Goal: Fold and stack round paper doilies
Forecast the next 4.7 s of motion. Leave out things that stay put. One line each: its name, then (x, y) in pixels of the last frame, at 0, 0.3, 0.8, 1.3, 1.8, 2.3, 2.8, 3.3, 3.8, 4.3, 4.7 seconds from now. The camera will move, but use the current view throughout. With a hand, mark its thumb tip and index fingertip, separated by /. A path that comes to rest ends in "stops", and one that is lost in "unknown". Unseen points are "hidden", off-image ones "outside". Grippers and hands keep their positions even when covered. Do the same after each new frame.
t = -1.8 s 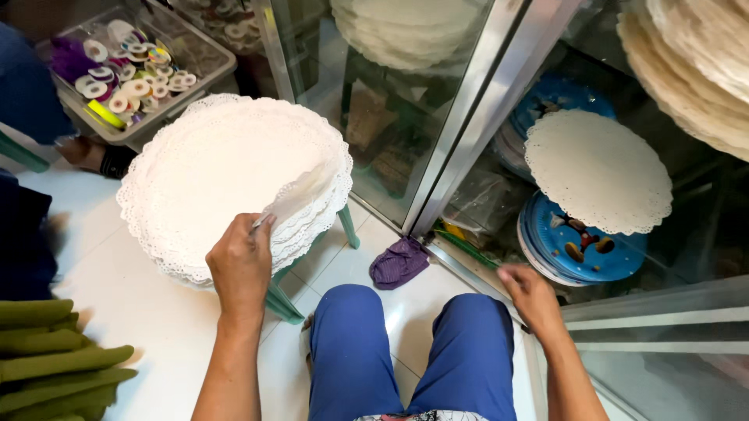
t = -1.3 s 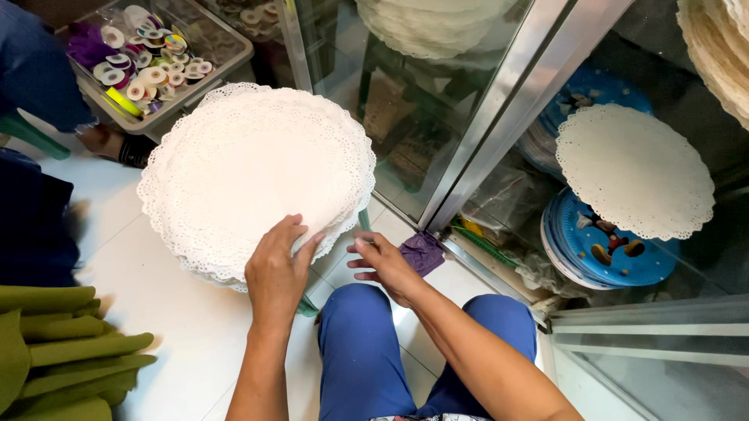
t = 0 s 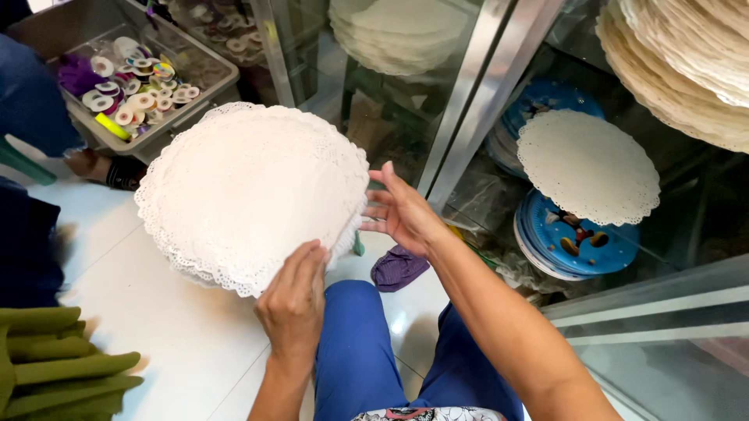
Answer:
white lace paper doily: (279, 196) (295, 215) (249, 211) (268, 187) (279, 180) (283, 181) (272, 176) (274, 179) (287, 189) (306, 191) (323, 155)
left hand: (326, 255)/(322, 251) (350, 279)/(351, 273) (279, 249)/(279, 245) (323, 271)/(323, 259) (304, 262)/(283, 239) (284, 255)/(269, 223) (260, 241)/(261, 230) (263, 243)/(262, 234) (265, 263)/(272, 239) (293, 256)/(307, 237) (302, 247)/(277, 210)
right hand: (386, 165)/(368, 175) (364, 184)/(365, 163) (329, 178)/(329, 157) (341, 175)/(342, 155) (349, 156)/(353, 162) (348, 168)/(354, 175) (356, 208)/(348, 224) (336, 238)/(318, 246) (388, 217)/(376, 220) (384, 165)/(380, 151) (381, 162)/(380, 125)

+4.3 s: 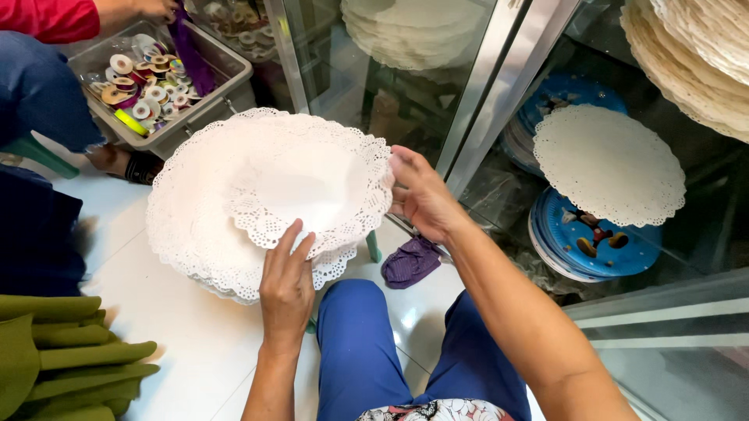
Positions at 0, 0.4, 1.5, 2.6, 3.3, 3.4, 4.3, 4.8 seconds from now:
white lace paper doily: (311, 189) (330, 153) (438, 190) (593, 162) (596, 173) (598, 172) (610, 169) (610, 169)
left hand: (298, 254)/(312, 236) (308, 245)/(282, 208) (380, 238)/(353, 204) (550, 166)/(552, 146) (546, 179)/(544, 161) (550, 177)/(547, 158) (352, 253)/(352, 232) (320, 276)/(309, 239)
right hand: (391, 163)/(388, 148) (388, 160)/(387, 122) (520, 193)/(516, 164) (668, 180)/(678, 169) (666, 193)/(683, 175) (665, 194)/(685, 172) (512, 183)/(498, 178) (371, 219)/(357, 217)

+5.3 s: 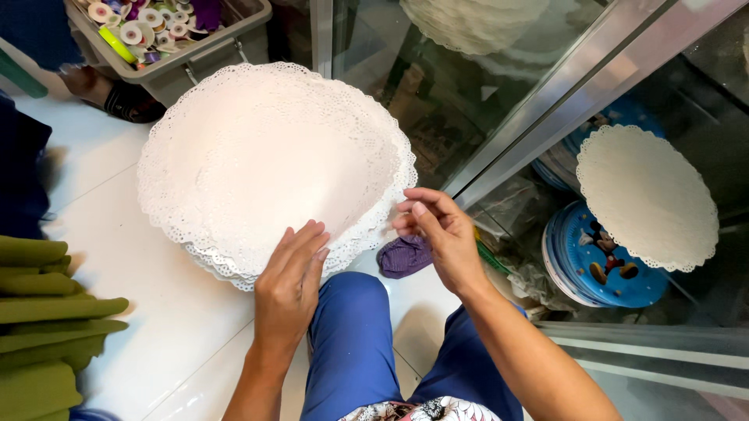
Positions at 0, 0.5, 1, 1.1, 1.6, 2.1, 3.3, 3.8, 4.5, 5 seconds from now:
white lace paper doily: (302, 170) (316, 199) (372, 215) (390, 220) (462, 245) (577, 236) (644, 199) (640, 195) (652, 191) (652, 191)
left hand: (324, 253)/(329, 235) (374, 288)/(381, 265) (373, 310)/(389, 301) (362, 299)/(378, 287) (396, 270)/(373, 240) (533, 251)/(508, 210) (590, 171)/(591, 156) (607, 178)/(597, 147) (520, 227)/(531, 197) (345, 223)/(346, 200)
right hand: (417, 206)/(406, 193) (393, 209)/(391, 189) (452, 215)/(445, 194) (471, 221)/(463, 199) (556, 257)/(541, 233) (664, 256)/(654, 240) (718, 223)/(739, 220) (694, 227)/(717, 216) (709, 235)/(728, 207) (567, 188)/(562, 181)

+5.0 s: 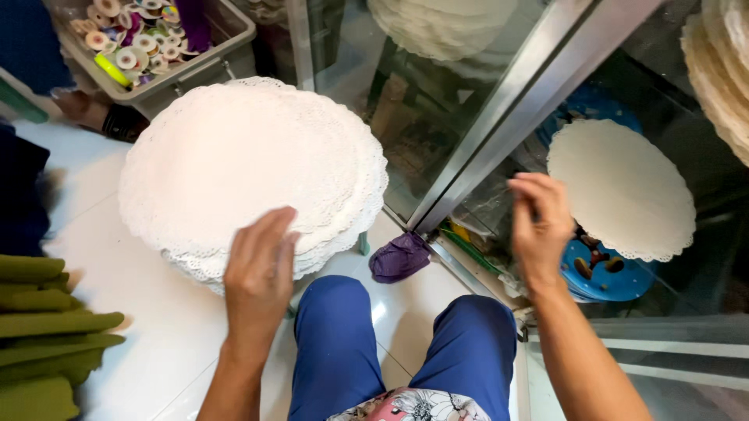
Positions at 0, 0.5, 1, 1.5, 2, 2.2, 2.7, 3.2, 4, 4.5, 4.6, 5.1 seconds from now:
white lace paper doily: (263, 170) (263, 170) (243, 160) (282, 160) (314, 195) (340, 203) (404, 226) (508, 238) (621, 191) (619, 194) (622, 193) (615, 190)
left hand: (294, 234)/(292, 211) (270, 221)/(233, 188) (260, 209)/(249, 202) (298, 227)/(298, 220) (367, 296)/(373, 279) (330, 285)/(346, 288) (375, 274)/(340, 235) (475, 271)/(434, 229) (573, 187)/(562, 147) (566, 178)/(563, 150) (567, 178)/(563, 150) (566, 179)/(557, 156)
right hand: (521, 190)/(513, 183) (330, 231)/(309, 218) (320, 231)/(310, 216) (372, 198)/(357, 190) (373, 204)/(378, 183) (402, 211)/(402, 178) (482, 238)/(492, 189) (593, 250)/(602, 210) (684, 215)/(705, 201) (685, 214)/(719, 196) (694, 212)/(728, 194) (652, 210)/(673, 200)

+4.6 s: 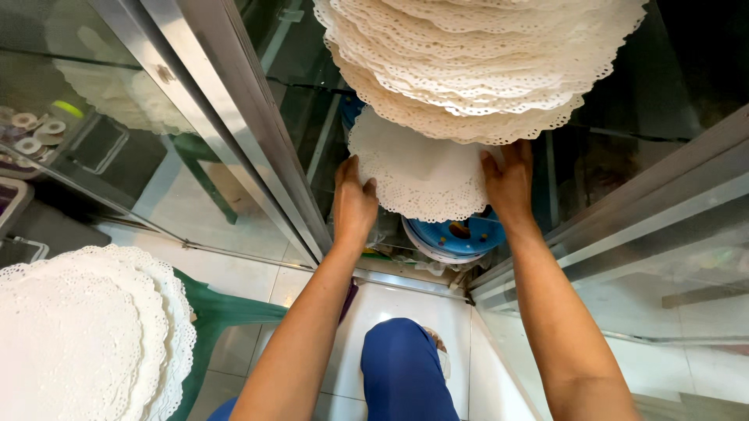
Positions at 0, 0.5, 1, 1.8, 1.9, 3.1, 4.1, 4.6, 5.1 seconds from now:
white lace paper doily: hidden hidden (24, 388) (24, 388) (24, 388) (42, 374) (57, 388) outside (64, 414)
left hand: (372, 180)/(354, 155) (371, 182)/(355, 162) (298, 297)/(289, 265) outside outside outside outside outside outside
right hand: (486, 150)/(499, 121) (460, 163)/(471, 144) (467, 156)/(469, 147) (155, 413)/(136, 412) outside (113, 356)/(125, 330) (158, 297)/(158, 261) (58, 369)/(63, 357) (66, 356)/(61, 345)

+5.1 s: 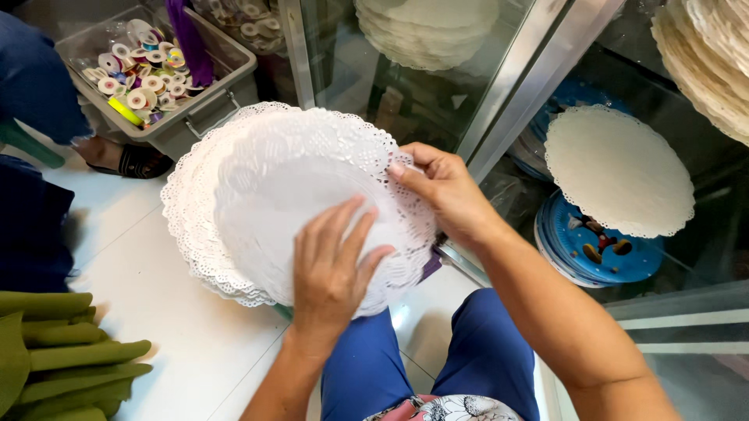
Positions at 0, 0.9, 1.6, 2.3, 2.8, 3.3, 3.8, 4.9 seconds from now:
white lace paper doily: (322, 213) (417, 254) (426, 256) (426, 296) (409, 310) (411, 274) (441, 215) (453, 243)
left hand: (392, 244)/(374, 209) (388, 241)/(375, 145) (385, 232)/(380, 187) (406, 235)/(399, 184) (416, 245)/(406, 179) (403, 215)/(391, 166) (396, 246)/(375, 213) (467, 296)/(417, 226)
right hand: (388, 167)/(382, 160) (450, 169)/(435, 161) (461, 191)/(439, 176) (430, 284)/(414, 194) (427, 292)/(403, 202) (428, 280)/(400, 199) (451, 230)/(451, 198) (479, 223)/(460, 216)

